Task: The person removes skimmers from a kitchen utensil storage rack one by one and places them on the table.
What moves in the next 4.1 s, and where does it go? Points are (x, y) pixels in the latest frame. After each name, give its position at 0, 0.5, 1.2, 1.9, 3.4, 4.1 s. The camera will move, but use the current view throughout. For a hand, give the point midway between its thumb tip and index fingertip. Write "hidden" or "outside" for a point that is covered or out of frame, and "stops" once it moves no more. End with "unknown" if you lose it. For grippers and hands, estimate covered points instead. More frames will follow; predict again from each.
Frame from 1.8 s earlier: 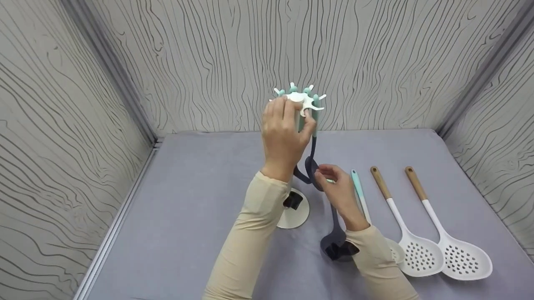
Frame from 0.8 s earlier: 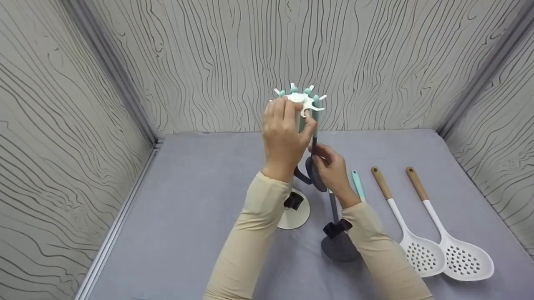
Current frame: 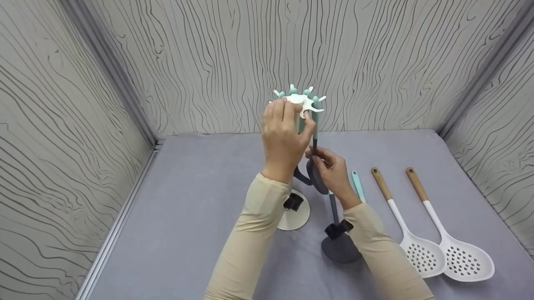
dark gray skimmer with teal handle: (315, 148) (318, 148) (328, 149) (334, 155) (327, 183) (322, 191)
right hand: (317, 160) (319, 159) (326, 161) (331, 169) (329, 191) (326, 197)

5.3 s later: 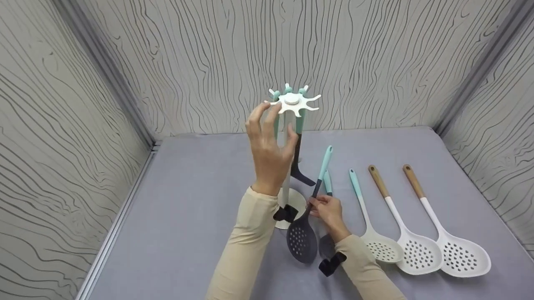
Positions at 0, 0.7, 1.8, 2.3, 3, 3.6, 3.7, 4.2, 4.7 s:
dark gray skimmer with teal handle: (311, 203) (308, 206) (295, 210) stops
left hand: (293, 124) (295, 159) (294, 162) (295, 162) (295, 163) (294, 164) (293, 165) (294, 165) (290, 174)
right hand: (317, 207) (313, 211) (301, 210) (299, 211) (298, 215) (303, 214) (304, 209) (310, 159) (303, 141)

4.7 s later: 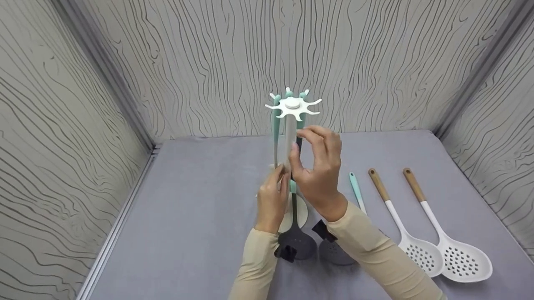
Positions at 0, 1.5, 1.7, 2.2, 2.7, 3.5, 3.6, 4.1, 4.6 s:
left hand: (290, 178) (235, 270) (235, 270) (238, 270) (245, 263) (258, 232) (261, 228) (271, 208) (273, 209)
right hand: (304, 145) (294, 123) (296, 121) (301, 119) (308, 117) stops

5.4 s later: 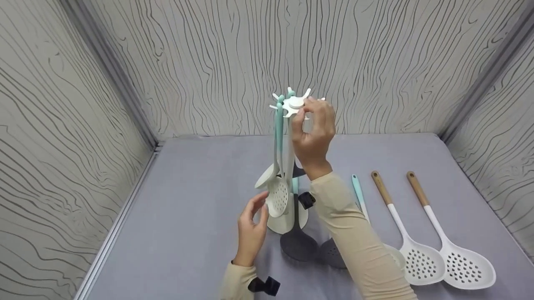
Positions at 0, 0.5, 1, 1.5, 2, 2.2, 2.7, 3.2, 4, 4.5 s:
white skimmer with teal handle: (280, 162) (280, 162) (282, 164) (281, 169) (272, 173) (270, 187) (261, 206) (251, 211) (250, 206) (250, 203)
left hand: (274, 206) (285, 180) (288, 176) (290, 180) (282, 185) (279, 195) (269, 214) (257, 216) (258, 211) (257, 208)

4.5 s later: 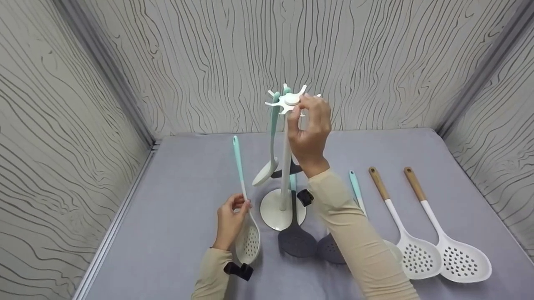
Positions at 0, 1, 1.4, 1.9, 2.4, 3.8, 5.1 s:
white skimmer with teal handle: (246, 201) (252, 200) (254, 202) (256, 203) (259, 205) (259, 209) (258, 213)
left hand: (255, 205) (259, 205) (260, 207) (263, 207) (265, 212) (265, 213) (258, 199)

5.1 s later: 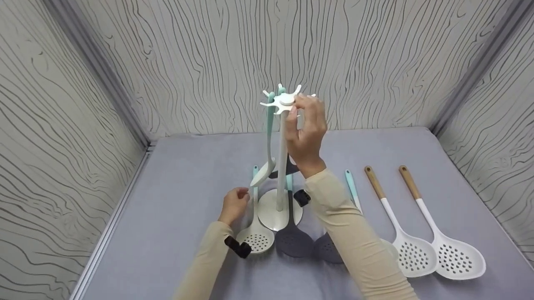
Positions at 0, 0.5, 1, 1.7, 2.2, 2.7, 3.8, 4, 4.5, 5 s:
white skimmer with teal handle: (269, 143) (269, 143) (269, 143) (269, 143) (269, 143) (267, 145) (266, 145) (265, 145) (262, 144) (253, 148)
left hand: (255, 200) (254, 187) (264, 179) (270, 167) (270, 163) (273, 157) (275, 157) (274, 157) (271, 156) (263, 160)
right hand: (300, 113) (301, 114) (300, 115) (301, 112) (301, 112) (301, 112) (301, 114) (301, 115) (301, 115) (289, 116)

